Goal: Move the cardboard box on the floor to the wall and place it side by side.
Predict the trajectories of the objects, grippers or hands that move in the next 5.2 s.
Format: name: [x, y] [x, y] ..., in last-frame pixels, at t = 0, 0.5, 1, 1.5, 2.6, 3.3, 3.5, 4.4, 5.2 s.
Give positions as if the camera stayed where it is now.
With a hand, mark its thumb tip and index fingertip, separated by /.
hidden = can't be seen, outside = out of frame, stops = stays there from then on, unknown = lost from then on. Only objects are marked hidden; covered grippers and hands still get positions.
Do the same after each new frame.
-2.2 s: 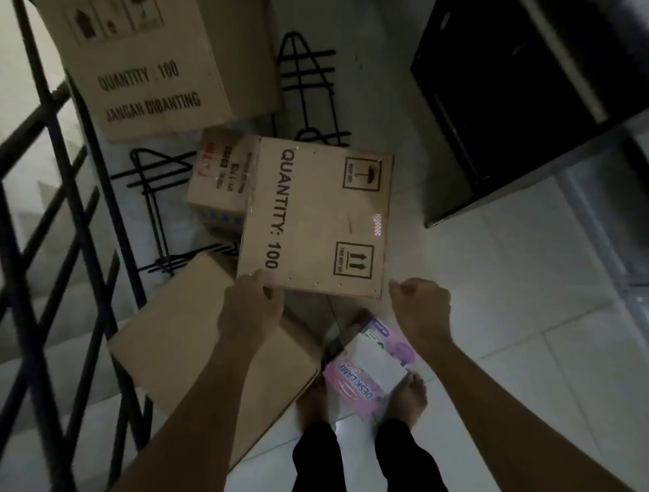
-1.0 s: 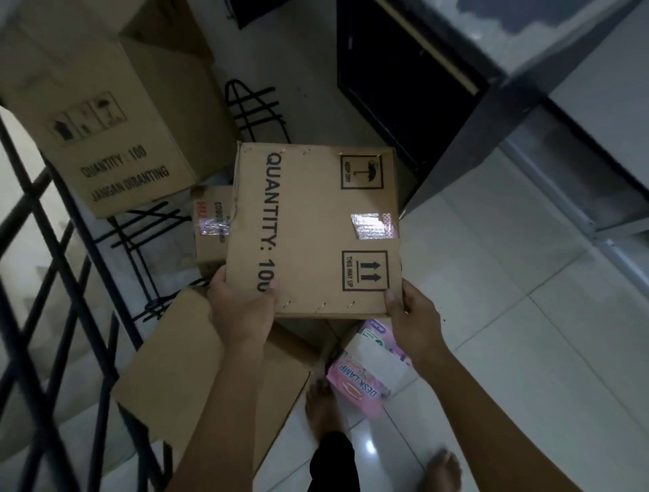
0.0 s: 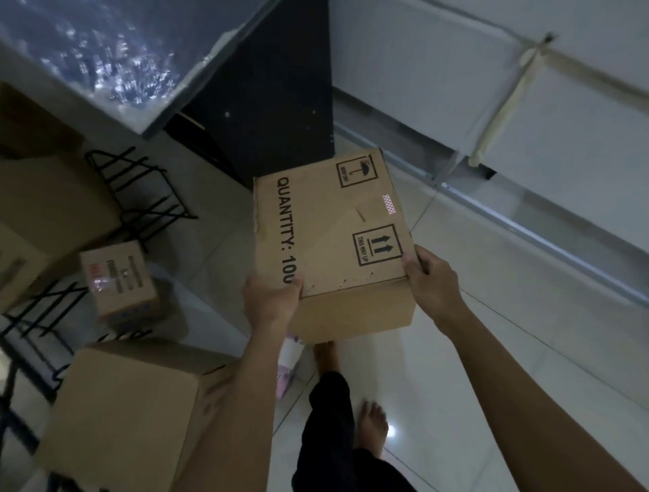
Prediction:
cardboard box with umbrella and arrow symbols: [333, 241] [415, 231] [425, 223] [401, 212] [366, 206] [356, 195] [362, 179] [374, 171] [374, 171]
left hand: [298, 272]/[270, 269] [401, 215]/[376, 213] [440, 191]/[425, 168] [485, 209]/[493, 177] [364, 208]/[385, 183] [332, 222]/[338, 193] [335, 206]/[343, 177] [307, 211]/[302, 183] [164, 405]/[135, 400]
right hand: [408, 252]/[396, 244] [500, 215]/[489, 215] [514, 204]/[513, 198] [493, 187]/[473, 180] [380, 213]/[397, 187] [365, 235]/[375, 208] [364, 220]/[376, 194] [328, 205]/[333, 181] [184, 348]/[174, 328]

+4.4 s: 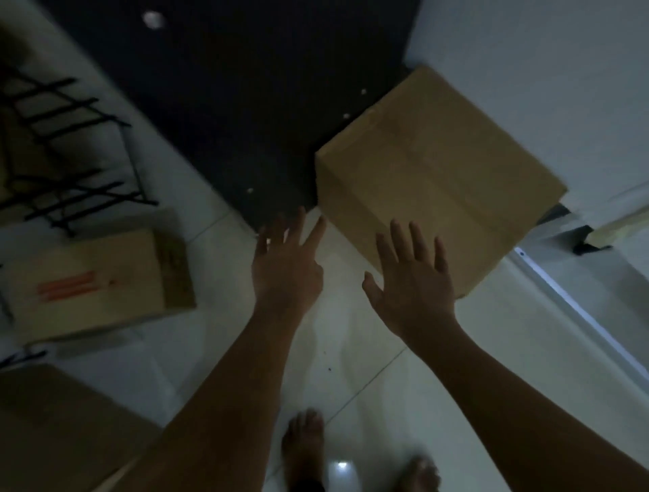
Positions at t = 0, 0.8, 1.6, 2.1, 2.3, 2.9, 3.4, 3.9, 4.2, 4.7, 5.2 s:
cardboard box marked Jangan Dibanting: [61, 426] [61, 426] [54, 411] [62, 442] [77, 438] outside outside [576, 468] [538, 426] [561, 391] [617, 383]
left hand: [318, 261]/[323, 211] outside outside outside unknown
right hand: [361, 269]/[380, 226] outside outside outside unknown

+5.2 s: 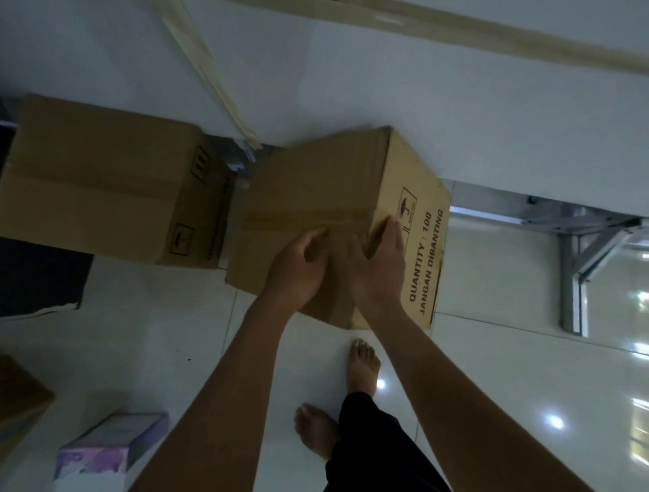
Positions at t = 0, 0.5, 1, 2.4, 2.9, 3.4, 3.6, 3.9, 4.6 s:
cardboard box marked Jangan Dibanting: [340, 228] [375, 243] [327, 238] [273, 214] [296, 208] stops
left hand: [327, 244]/[325, 224] [380, 312]/[367, 253] [343, 309]/[325, 255] [254, 286]/[257, 246] [222, 287]/[211, 255] outside outside outside outside
right hand: [353, 233]/[386, 216] [455, 272]/[457, 273] [401, 250]/[403, 245] [316, 236]/[353, 209] [261, 307]/[252, 262] outside outside outside outside

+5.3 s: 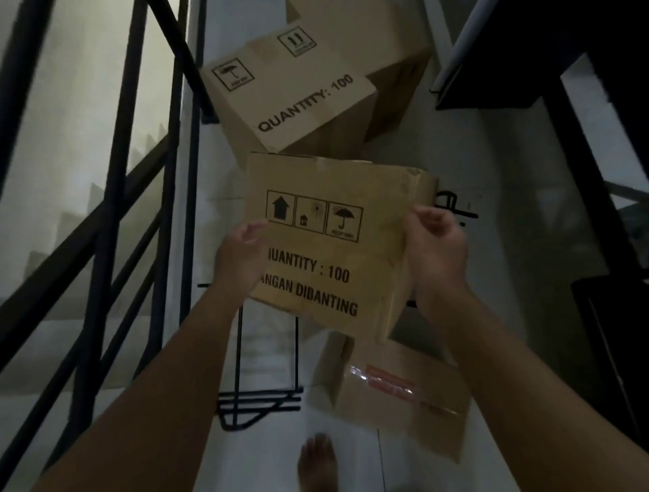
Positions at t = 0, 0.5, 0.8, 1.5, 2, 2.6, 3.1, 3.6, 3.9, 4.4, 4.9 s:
worn cardboard box marked Jangan Dibanting: [335, 246] [330, 248] [341, 256] outside outside outside outside outside outside outside outside
left hand: [263, 234]/[267, 220] [263, 158]/[247, 165] [266, 153]/[245, 180] unknown
right hand: [408, 216]/[413, 212] [405, 168]/[411, 188] [445, 177]/[435, 194] unknown

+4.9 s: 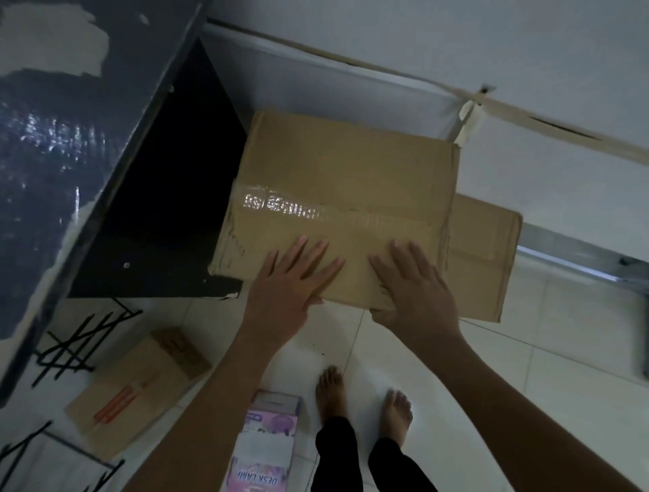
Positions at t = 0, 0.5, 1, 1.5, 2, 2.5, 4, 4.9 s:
worn cardboard box marked Jangan Dibanting: [340, 208] [309, 145] [310, 149] [302, 191] stops
left hand: [319, 300]/[339, 252] [274, 218]/[301, 180] [280, 230]/[269, 191] [271, 293]/[249, 245] outside outside outside outside
right hand: [370, 313]/[375, 254] [325, 241]/[330, 189] [363, 262]/[357, 198] [330, 298]/[317, 246] outside outside outside outside

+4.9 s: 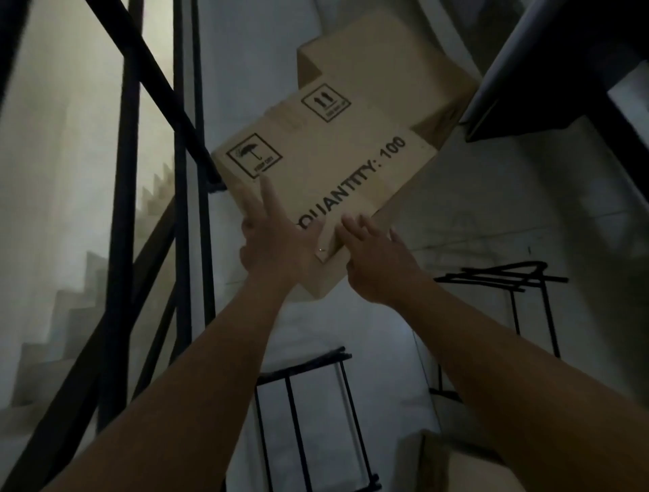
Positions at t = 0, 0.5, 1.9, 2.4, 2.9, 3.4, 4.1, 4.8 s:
cardboard box with umbrella and arrow symbols: [322, 172] [351, 191] [531, 327] hidden hidden hidden hidden hidden
left hand: [321, 215]/[262, 174] [352, 263]/[288, 231] unknown
right hand: [353, 256]/[339, 216] [386, 273]/[387, 243] unknown

